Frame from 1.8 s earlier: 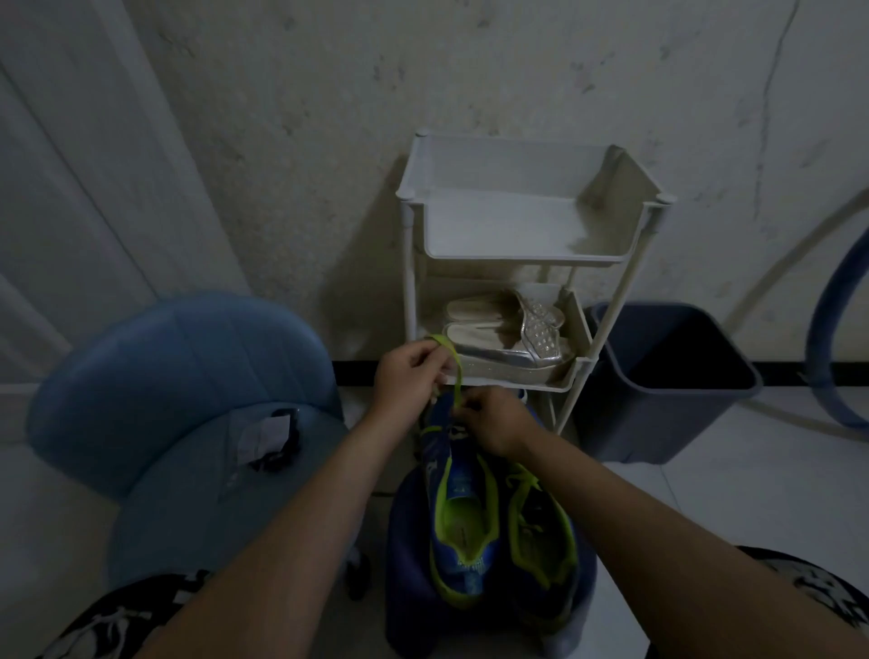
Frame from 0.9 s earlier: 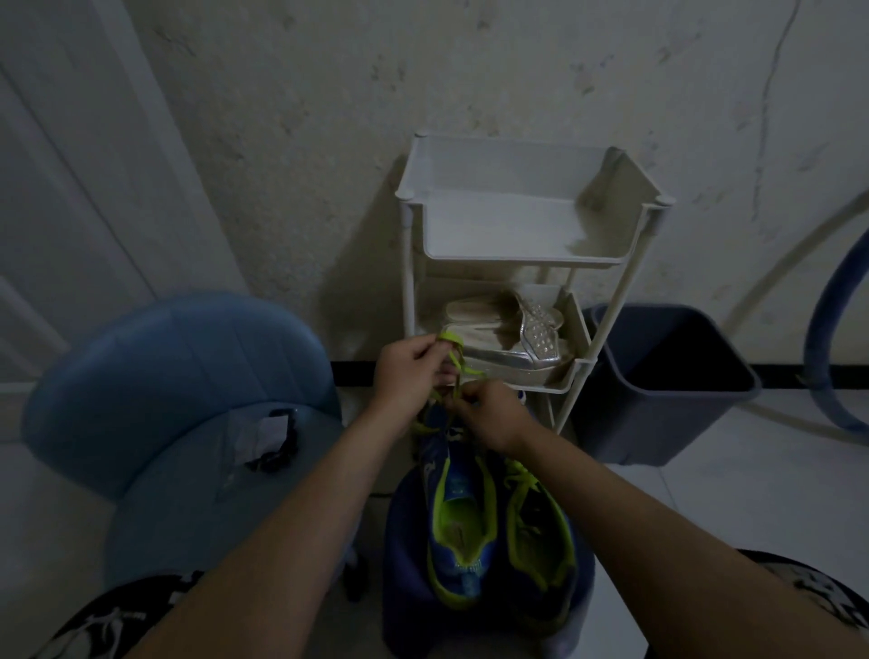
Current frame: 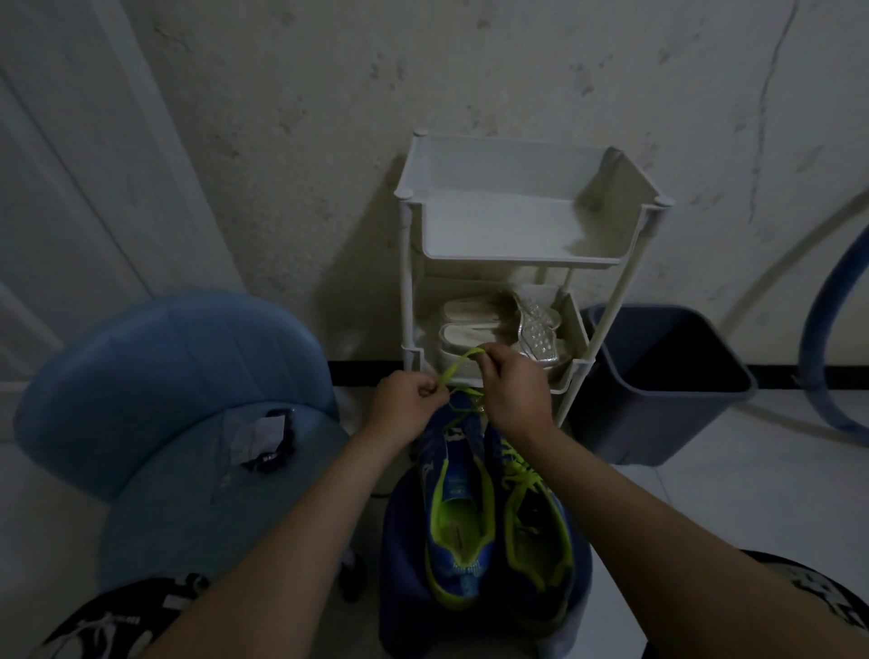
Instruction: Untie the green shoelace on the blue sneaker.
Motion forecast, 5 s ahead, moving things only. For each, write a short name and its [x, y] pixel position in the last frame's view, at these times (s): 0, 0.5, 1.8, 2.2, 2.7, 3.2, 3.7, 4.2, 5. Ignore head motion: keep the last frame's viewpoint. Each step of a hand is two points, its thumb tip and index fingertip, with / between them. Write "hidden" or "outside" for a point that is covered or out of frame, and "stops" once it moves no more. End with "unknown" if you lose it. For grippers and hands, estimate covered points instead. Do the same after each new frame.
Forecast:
green shoelace: [459, 367] [446, 381] [468, 387] [465, 372] [484, 397] [483, 532] stops
left hand: [445, 394]/[438, 410] [425, 363]/[425, 391] [428, 438]/[425, 454] [434, 310]/[449, 306] [458, 395]/[459, 397] [469, 489]/[472, 478] [526, 470]/[531, 459] [542, 456]/[521, 469] [536, 429]/[534, 449]
right hand: [481, 352]/[471, 359] [500, 406]/[493, 393] [513, 344]/[511, 366] [477, 404]/[433, 402] [513, 402]/[508, 416] [485, 458]/[525, 479] [564, 493]/[545, 463] [548, 466]/[543, 463] [592, 433]/[573, 440]

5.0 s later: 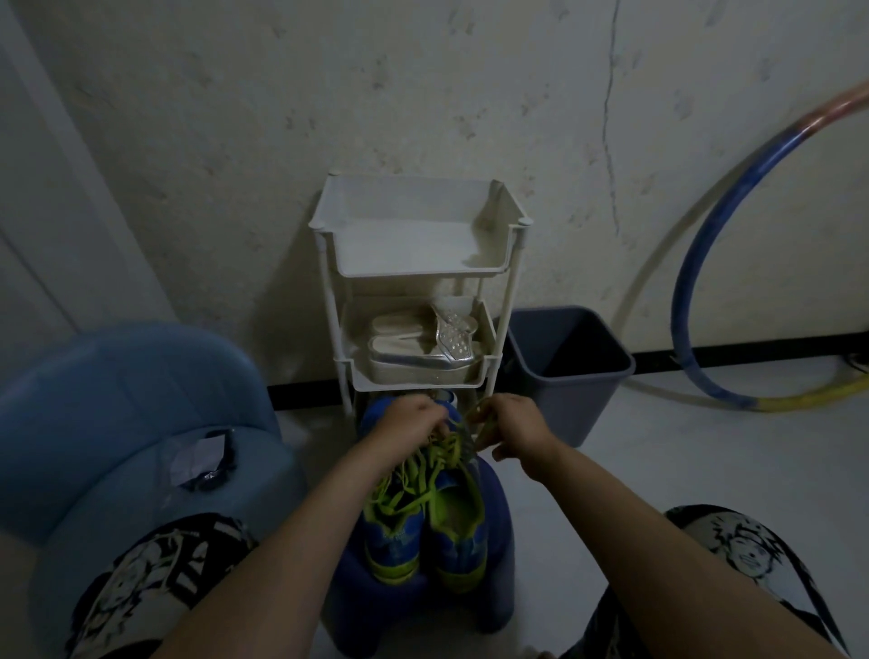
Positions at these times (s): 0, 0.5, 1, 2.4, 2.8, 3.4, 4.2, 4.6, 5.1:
green shoelace: [445, 448] [450, 455] [470, 450] [443, 448] [435, 437] [441, 442] [445, 443] [428, 442] [436, 439]
left hand: [446, 412]/[444, 428] [405, 418]/[397, 390] [455, 462]/[453, 462] [431, 438]/[449, 428] [410, 408]/[419, 419] [437, 424]/[439, 438] [444, 432]/[446, 433] [386, 396]/[387, 394] [430, 440]/[445, 422]
right hand: [492, 410]/[478, 419] [500, 433]/[512, 447] [485, 395]/[485, 393] [453, 457]/[456, 453] [453, 460]/[456, 452] [443, 443]/[453, 448] [451, 452]/[452, 455] [450, 460]/[449, 456] [440, 455]/[445, 450]

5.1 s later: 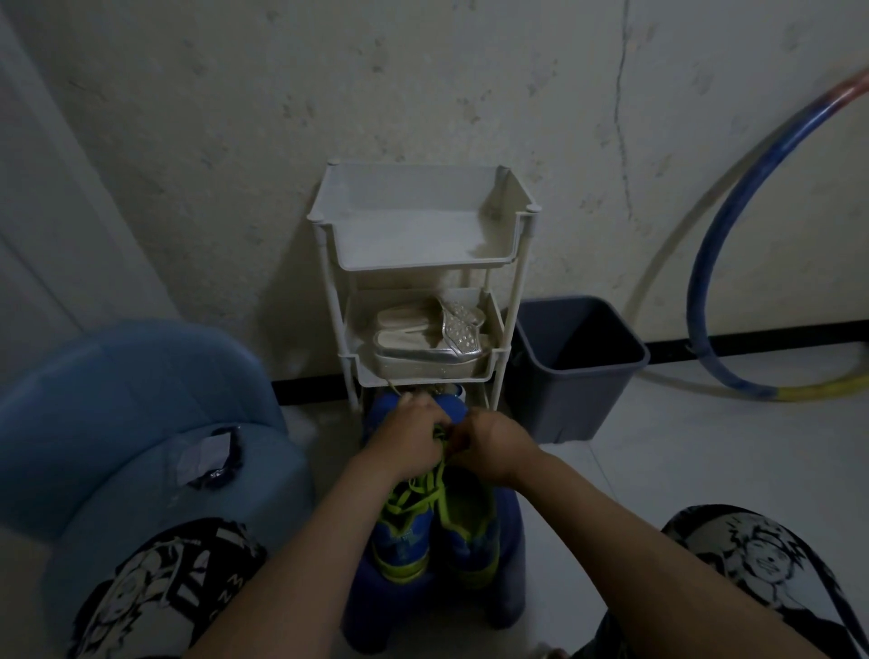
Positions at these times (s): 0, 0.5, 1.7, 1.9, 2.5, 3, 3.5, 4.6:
green shoelace: [444, 435] [459, 440] [448, 439] [461, 436] [457, 438] [464, 435] [460, 434] [440, 429]
left hand: [438, 436]/[453, 418] [447, 464]/[454, 441] [449, 455]/[445, 451] [449, 454]/[447, 449] [453, 458]/[448, 450] [450, 451]/[457, 440] [452, 445]/[461, 446] [412, 405]/[426, 418]
right hand: [448, 452]/[453, 447] [479, 431]/[485, 429] [454, 444]/[460, 444] [493, 386]/[486, 391] [468, 425]/[467, 428] [472, 428]/[469, 415] [466, 456]/[467, 447] [462, 450]/[460, 442]

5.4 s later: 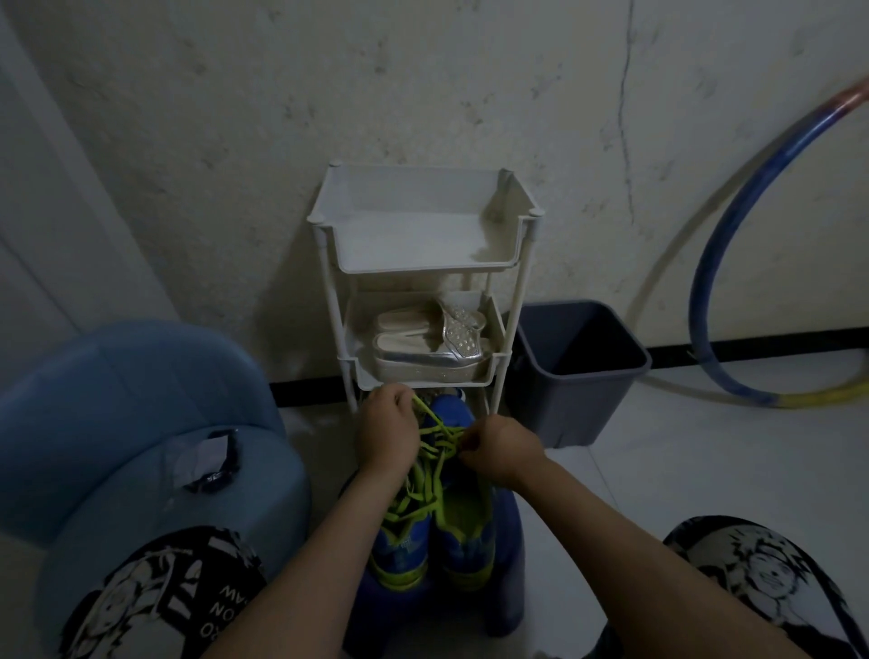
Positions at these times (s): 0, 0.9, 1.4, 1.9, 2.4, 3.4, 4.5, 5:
green shoelace: [437, 428] [438, 428] [454, 436] [441, 435] [444, 439] [456, 437] stops
left hand: [403, 390]/[415, 402] [405, 392]/[412, 393] [451, 428]/[455, 433] [430, 429]/[444, 412] [447, 461]/[448, 444] [451, 450]/[449, 448] [443, 444]/[447, 438] [445, 440]/[447, 437]
right hand: [462, 451]/[461, 450] [463, 452]/[461, 453] [463, 449]/[464, 452] [457, 455]/[451, 445] [445, 448]/[441, 438] [468, 424]/[463, 426] [478, 424]/[470, 399] [482, 403]/[478, 401]

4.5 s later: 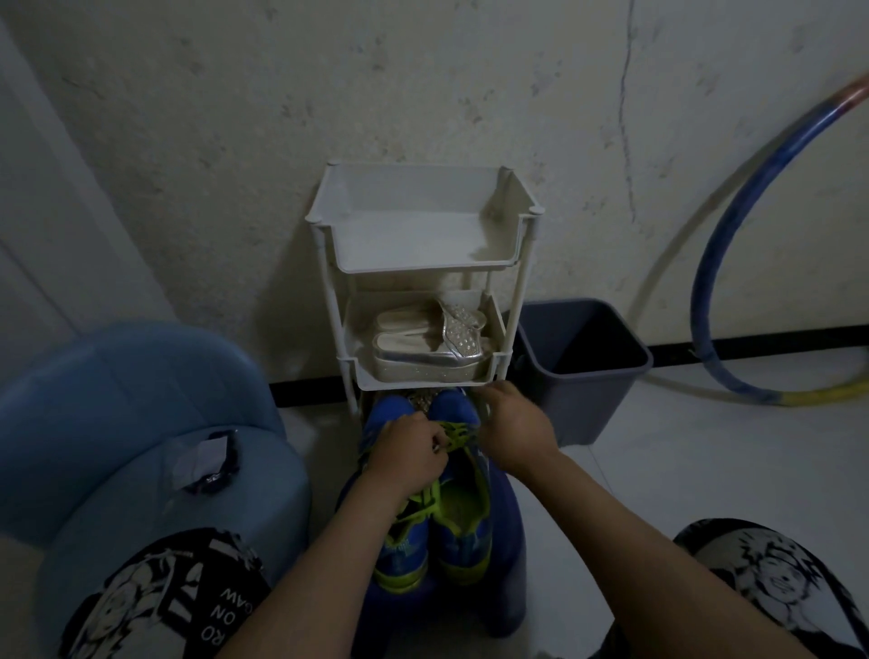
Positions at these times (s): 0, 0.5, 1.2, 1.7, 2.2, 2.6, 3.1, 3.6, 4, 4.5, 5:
green shoelace: [459, 433] [457, 432] [458, 430] [465, 435] [457, 431] [446, 430] [447, 428] [444, 426] [448, 424] [452, 428] [428, 413]
left hand: [443, 444]/[447, 438] [445, 440]/[447, 437] [446, 442]/[448, 441] [442, 441]/[460, 425] [445, 439]/[451, 446] [419, 414]/[427, 419] [425, 405]/[435, 420] [417, 418]/[440, 381] [432, 399]/[436, 413] [439, 421]/[457, 394] [379, 377]/[388, 379]
right hand: [479, 424]/[470, 399] [483, 403]/[478, 401] [478, 407]/[472, 412] [483, 424]/[473, 405] [456, 445]/[464, 449] [464, 450]/[461, 430] [465, 451]/[456, 431] [456, 436]/[460, 439] stops

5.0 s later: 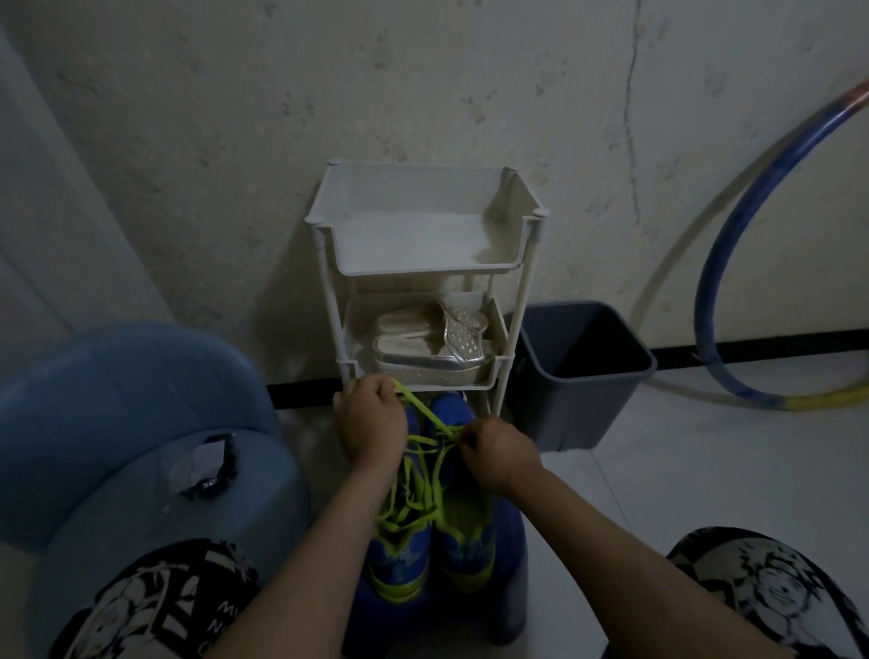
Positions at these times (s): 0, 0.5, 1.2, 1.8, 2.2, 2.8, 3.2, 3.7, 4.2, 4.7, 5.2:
green shoelace: [429, 419] [452, 434] [431, 442] [442, 437] [454, 432] [463, 427] [445, 433] [461, 427] [459, 429] [446, 434] [470, 435]
left hand: [380, 381]/[389, 384] [453, 429]/[458, 425] [396, 418]/[393, 398] [442, 449]/[443, 431] [440, 436]/[444, 435] [446, 433]/[442, 439] [445, 435]/[444, 429] [446, 434]/[443, 434] [446, 437]/[445, 434] [442, 437]/[443, 431] [437, 440]/[460, 417]
right hand: [460, 441]/[461, 445] [458, 439]/[455, 440] [460, 446]/[445, 425] [452, 433]/[455, 425] [462, 435]/[459, 408] [500, 386]/[498, 391] [450, 436]/[444, 434] [478, 407]/[476, 376] [476, 402]/[472, 407] [450, 442]/[444, 436] [498, 414]/[493, 400]

